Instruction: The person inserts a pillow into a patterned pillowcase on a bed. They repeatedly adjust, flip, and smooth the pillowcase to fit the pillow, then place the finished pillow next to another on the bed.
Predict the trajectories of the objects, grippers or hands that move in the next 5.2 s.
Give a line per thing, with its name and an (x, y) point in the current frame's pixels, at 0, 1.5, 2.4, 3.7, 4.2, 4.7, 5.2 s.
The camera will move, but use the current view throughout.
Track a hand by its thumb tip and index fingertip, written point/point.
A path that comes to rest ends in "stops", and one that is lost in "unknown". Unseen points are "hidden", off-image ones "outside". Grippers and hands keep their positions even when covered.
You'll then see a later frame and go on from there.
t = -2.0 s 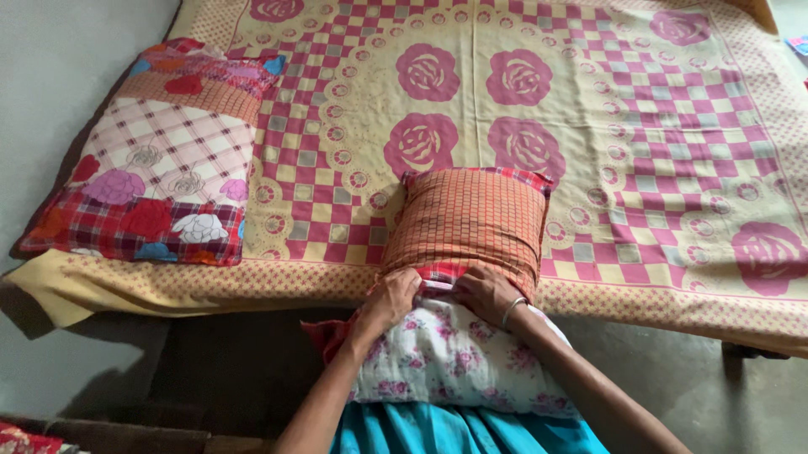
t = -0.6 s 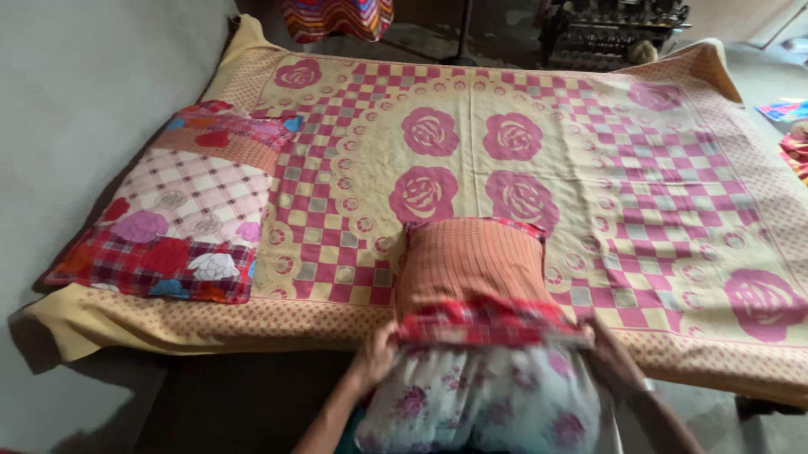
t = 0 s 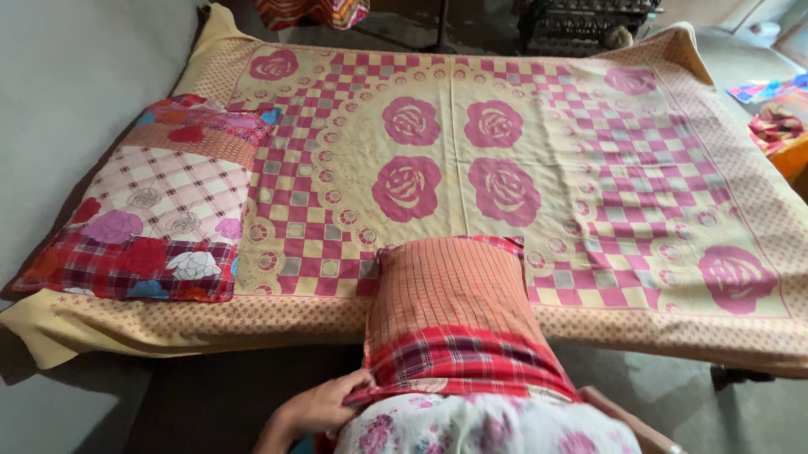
orange and red plaid pillowcase: (457, 318) (445, 183) (432, 253) (443, 263) (432, 263) (443, 253) (444, 249)
white floral pillow: (480, 424) (462, 261) (458, 360) (477, 381) hidden hidden hidden
left hand: (365, 409)/(374, 395) (320, 213)/(348, 210) (425, 317)/(426, 310) (418, 291)/(405, 296) (421, 307)/(410, 321) (427, 211)/(409, 191) (449, 258)/(425, 225)
right hand: (588, 368)/(576, 357) (564, 236)/(560, 233) (443, 325)/(444, 288) (441, 368)/(442, 367) (453, 287)/(461, 284) (445, 276)/(453, 282) (452, 231)/(457, 217)

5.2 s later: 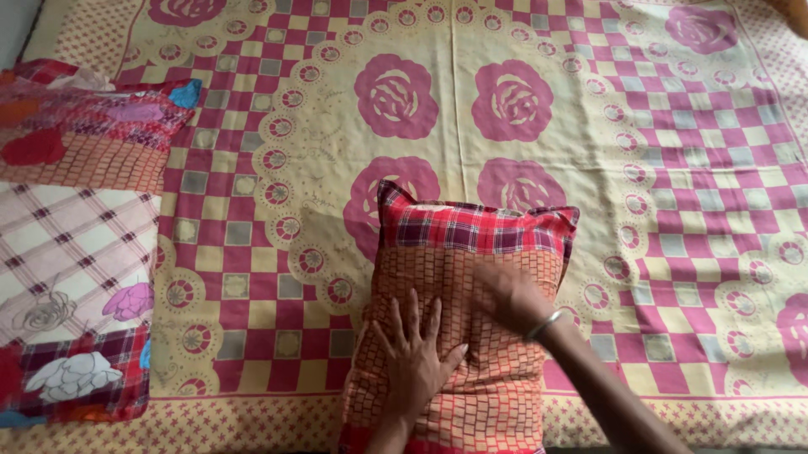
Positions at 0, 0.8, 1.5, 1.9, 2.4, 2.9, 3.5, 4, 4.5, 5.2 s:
orange and red plaid pillowcase: (461, 328) (465, 337) (458, 321) (458, 330) (460, 330) (459, 335) (442, 340) (446, 337) (438, 338) (446, 338)
left hand: (468, 345)/(436, 296) (522, 305)/(499, 243) (519, 311)/(502, 266) (495, 283)/(483, 257) (494, 287)/(485, 267) (504, 271)/(492, 251) (574, 261)/(556, 232) (569, 224)/(521, 239) (568, 278)/(553, 260) (522, 350)/(518, 346)
right hand: (471, 297)/(478, 270) (571, 276)/(572, 288) (527, 306)/(551, 283) (521, 297)/(529, 285) (510, 345)/(510, 341) (565, 306)/(555, 321) (546, 359)/(531, 350) (539, 320)/(524, 322) (534, 346)/(512, 349) (533, 394)/(537, 403)

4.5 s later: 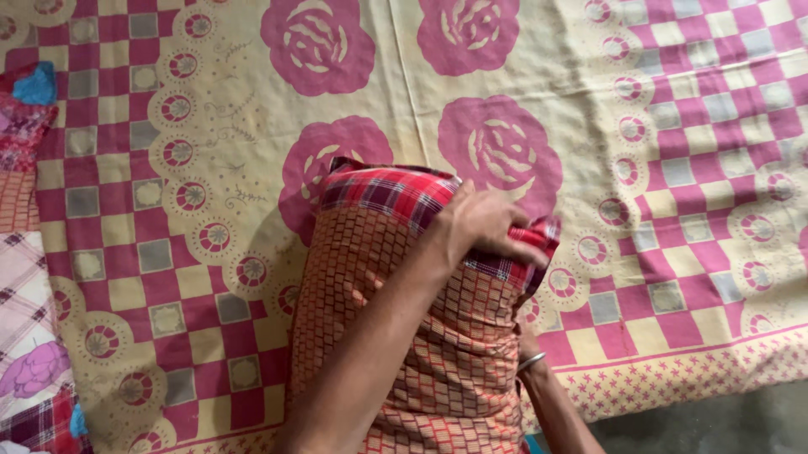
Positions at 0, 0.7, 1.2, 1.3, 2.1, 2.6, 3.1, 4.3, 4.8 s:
orange and red plaid pillowcase: (410, 322) (418, 320) (411, 340) (413, 346) (412, 314) (401, 313) (405, 328) (400, 322) (389, 306)
left hand: (536, 255)/(522, 225) (496, 327)/(493, 322) (476, 387)/(468, 387) (486, 398)/(474, 372) (452, 361)/(444, 363) (450, 368)/(430, 364) (420, 390)/(414, 371) (389, 353)/(380, 357) (329, 228)/(300, 207)
right hand: (513, 307)/(491, 311) (514, 360)/(519, 367) (510, 417)/(521, 388) (491, 415)/(497, 388) (473, 400)/(484, 368) (464, 404)/(467, 387) (434, 390)/(436, 380) (415, 399)/(419, 379) (395, 286)/(407, 239)

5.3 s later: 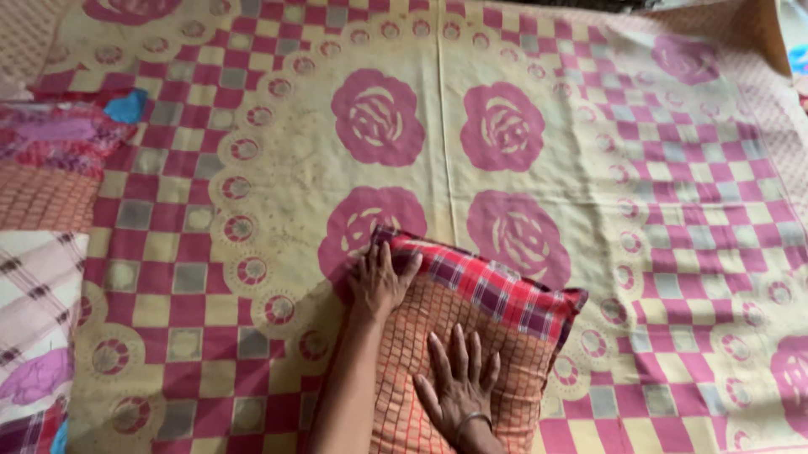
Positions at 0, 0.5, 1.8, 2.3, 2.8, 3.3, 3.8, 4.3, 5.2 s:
orange and red plaid pillowcase: (444, 359) (437, 379) (465, 430) outside (469, 451) outside outside outside outside
left hand: (419, 257)/(383, 237) (468, 367)/(447, 316) outside outside outside outside outside outside outside
right hand: (419, 375)/(437, 334) (456, 405)/(471, 364) outside outside outside outside outside outside outside

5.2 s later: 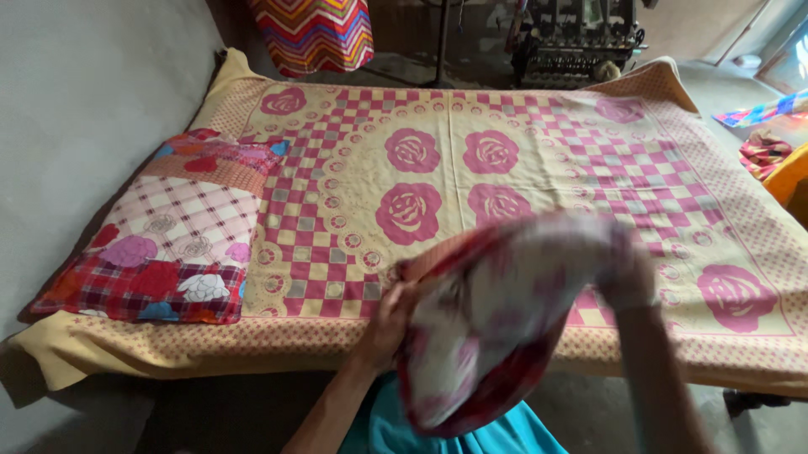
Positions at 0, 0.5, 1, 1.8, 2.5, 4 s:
orange and red plaid pillowcase: (486, 322) (552, 290) (523, 304) (479, 241) (438, 321) (429, 340)
white floral pillow: (486, 303) (494, 289) (473, 306) (501, 200) (408, 424) (420, 449)
left hand: (411, 294)/(423, 291) (464, 289)/(439, 246) (488, 202)/(481, 178) (389, 121)/(380, 112) (353, 382)/(346, 349) (321, 400)/(335, 367)
right hand: (603, 235)/(598, 243) (553, 149)/(571, 140) (508, 237)/(558, 183) (610, 125)/(610, 105) (508, 412)/(504, 378) (532, 394)/(526, 366)

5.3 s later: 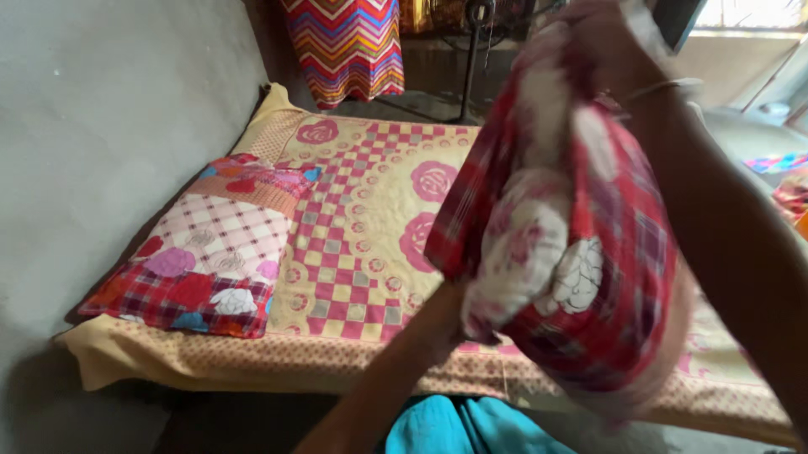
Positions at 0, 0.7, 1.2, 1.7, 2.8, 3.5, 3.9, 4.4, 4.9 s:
orange and red plaid pillowcase: (600, 259) (519, 320) (506, 322) (505, 312) (500, 308) (503, 318) (497, 323) (492, 330) (490, 321)
white floral pillow: (524, 233) (409, 341) (394, 344) (398, 337) (382, 348) (386, 346) (379, 352) hidden hidden
left hand: (474, 281)/(496, 292) (443, 395)/(443, 424) (387, 311)/(382, 321) (393, 298)/(387, 290) (387, 287)/(387, 302) (379, 296)/(379, 307) (396, 315)/(384, 324) (384, 329)/(382, 343) (361, 354)/(361, 357)
right hand: (560, 44)/(554, 39) (447, 399)/(434, 377) (398, 399)/(389, 363) (393, 398)/(394, 400) (480, 292)/(483, 287) (585, 311)/(613, 296) (596, 338)/(623, 322) (592, 345)/(628, 335) (547, 348)/(564, 322)

